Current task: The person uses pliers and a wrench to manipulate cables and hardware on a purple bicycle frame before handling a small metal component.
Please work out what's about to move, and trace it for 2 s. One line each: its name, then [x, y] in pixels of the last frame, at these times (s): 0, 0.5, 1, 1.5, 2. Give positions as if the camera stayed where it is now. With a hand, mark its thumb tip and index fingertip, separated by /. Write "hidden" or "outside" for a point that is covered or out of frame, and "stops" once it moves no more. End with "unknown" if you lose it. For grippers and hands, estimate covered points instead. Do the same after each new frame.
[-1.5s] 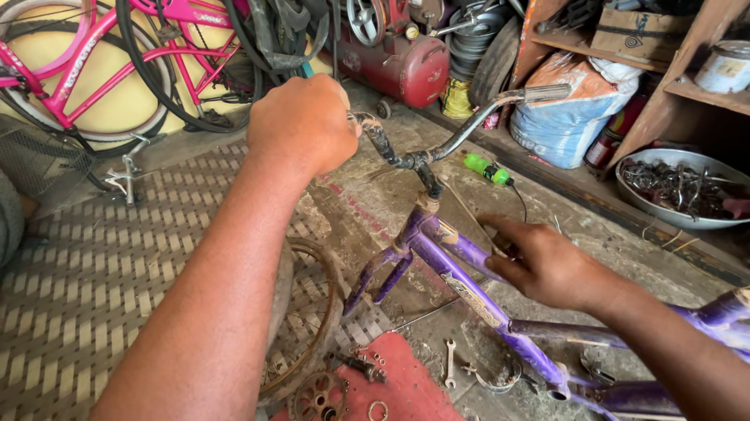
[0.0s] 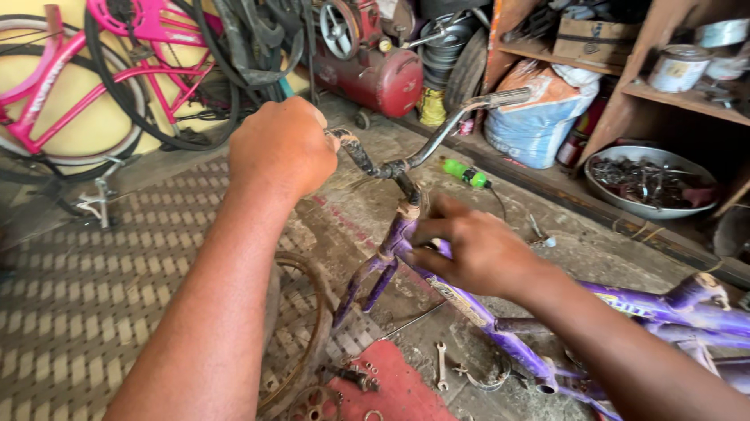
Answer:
long silver wrench: [427, 210] [478, 202] [425, 175] [352, 206] hidden
purple bicycle frame with handlebar: [431, 269] [435, 256] [416, 266] [428, 268] [431, 260]
left hand: [336, 143]/[313, 141] [333, 159]/[318, 158] [295, 210]/[289, 180] [320, 182]/[296, 183] [325, 157]/[318, 151]
right hand: [418, 262]/[418, 244] [525, 224]/[519, 207] [445, 132]/[449, 93] [396, 200]/[366, 173] [426, 296]/[417, 283]

